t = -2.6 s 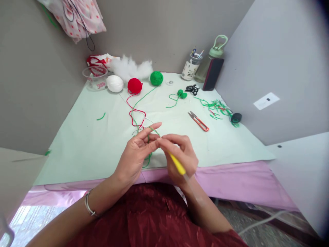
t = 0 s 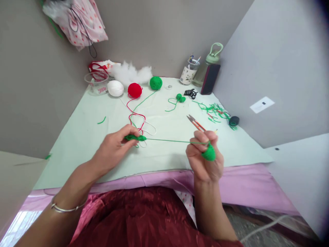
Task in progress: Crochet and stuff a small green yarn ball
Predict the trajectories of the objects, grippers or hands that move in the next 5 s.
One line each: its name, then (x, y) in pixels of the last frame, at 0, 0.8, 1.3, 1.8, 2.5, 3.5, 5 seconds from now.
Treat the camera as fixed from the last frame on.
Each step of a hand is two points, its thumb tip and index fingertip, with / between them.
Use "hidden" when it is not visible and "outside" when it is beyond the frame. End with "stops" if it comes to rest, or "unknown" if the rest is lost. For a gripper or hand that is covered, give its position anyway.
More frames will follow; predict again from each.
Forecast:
yellow-handled crochet hook: hidden hidden hidden (218, 135) (207, 143) (204, 139) (174, 183)
small green crochet piece: (208, 152) (264, 145) (230, 150) (204, 148) (179, 152) (162, 146) (161, 147)
right hand: (213, 136)/(208, 140) (256, 133)/(264, 133) (234, 139)/(234, 140) (212, 134)/(205, 138) (192, 141)/(185, 142) (188, 140)/(180, 144) (164, 156)/(156, 152)

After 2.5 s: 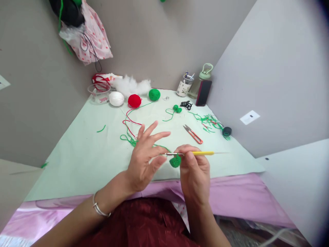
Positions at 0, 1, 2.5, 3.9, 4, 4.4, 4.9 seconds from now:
yellow-handled crochet hook: (200, 153) (197, 149) (170, 191) (195, 152) (194, 161) (196, 155) (192, 164)
small green crochet piece: (175, 161) (160, 156) (159, 156) (158, 155) (158, 153) (157, 152) (156, 154)
left hand: (167, 154)/(173, 160) (163, 158)/(163, 142) (163, 157)/(159, 139) (158, 154)/(161, 143) (160, 154)/(161, 143) (158, 150)/(159, 138) (160, 151)/(163, 143)
right hand: (187, 150)/(181, 152) (184, 149)/(176, 153) (161, 165)/(154, 161) (179, 152)/(171, 152) (173, 158)/(166, 154) (178, 152)/(170, 152) (171, 156)/(165, 152)

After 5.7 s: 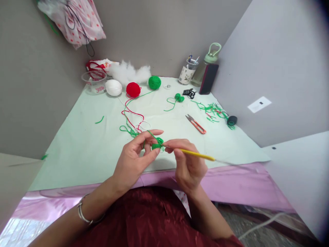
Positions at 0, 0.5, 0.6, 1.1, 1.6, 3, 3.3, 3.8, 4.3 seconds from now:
yellow-handled crochet hook: (197, 155) (194, 145) (193, 147) (190, 145) (197, 155) (196, 138) (180, 171) (192, 148) (191, 144)
right hand: (175, 150)/(168, 146) (178, 142)/(169, 143) (172, 144)/(164, 142) (174, 142)/(168, 142) (173, 150)/(166, 146) (182, 139)/(172, 142) (164, 154)/(158, 149) (172, 143)/(165, 142) (174, 142)/(168, 143)

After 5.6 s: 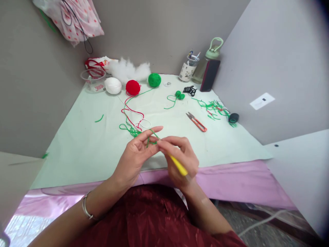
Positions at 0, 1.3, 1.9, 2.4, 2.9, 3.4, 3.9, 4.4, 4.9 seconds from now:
yellow-handled crochet hook: (178, 165) (193, 140) (196, 139) (197, 136) (204, 146) (194, 161) (195, 141) (181, 171) (195, 145)
small green crochet piece: (156, 143) (162, 148) (160, 146) (158, 146) (157, 146) (159, 146) (159, 147) (158, 145) (161, 146)
right hand: (164, 149)/(157, 145) (178, 139)/(169, 142) (179, 139)/(171, 142) (184, 137)/(175, 142) (183, 145)/(174, 143) (177, 149)/(168, 145) (178, 140)/(169, 140) (165, 154)/(158, 149) (174, 142)/(166, 140)

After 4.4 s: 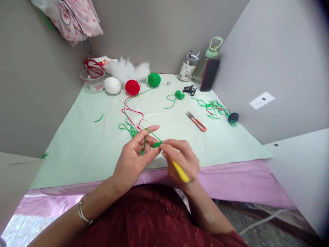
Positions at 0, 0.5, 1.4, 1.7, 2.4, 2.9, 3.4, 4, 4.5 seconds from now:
yellow-handled crochet hook: (180, 171) (194, 144) (195, 134) (178, 170) (176, 168) (191, 138) (198, 143) (200, 152) (182, 157)
left hand: (161, 146)/(159, 128) (163, 145)/(165, 130) (160, 145)/(163, 132) (161, 145)/(160, 128) (161, 142)/(163, 128) (161, 146)/(163, 132) (161, 148)/(164, 131) (159, 144)/(161, 131) (163, 144)/(161, 128)
right hand: (164, 154)/(157, 149) (173, 141)/(165, 140) (182, 136)/(173, 139) (164, 153)/(157, 147) (165, 149)/(158, 144) (176, 137)/(169, 137) (178, 143)/(169, 143) (179, 146)/(170, 144) (166, 147)/(159, 142)

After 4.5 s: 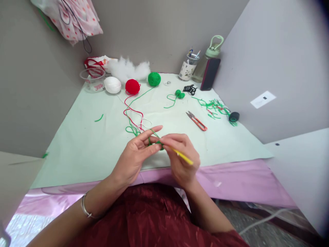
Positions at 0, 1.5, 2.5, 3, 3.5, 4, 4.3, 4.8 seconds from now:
yellow-handled crochet hook: (182, 156) (187, 124) (175, 132) (174, 130) (237, 119) (252, 133) (192, 122) (181, 125)
small green crochet piece: (160, 145) (181, 153) (181, 161) (180, 163) (226, 152) (241, 149) (191, 152) (178, 159)
tangled bunch of green yarn: (134, 130) (142, 136) (148, 134) (157, 140) (105, 120) (87, 121) stops
left hand: (163, 143)/(162, 128) (154, 137)/(154, 138) (119, 114)/(118, 118) (157, 144)/(156, 129) (95, 112)/(99, 113) (81, 120)/(81, 109) (140, 139)/(146, 117) (168, 137)/(170, 133)
right hand: (166, 147)/(159, 141) (180, 127)/(178, 135) (167, 140)/(168, 144) (170, 137)/(169, 143) (233, 122)/(231, 129) (248, 122)/(250, 131) (188, 121)/(186, 129) (175, 128)/(168, 128)

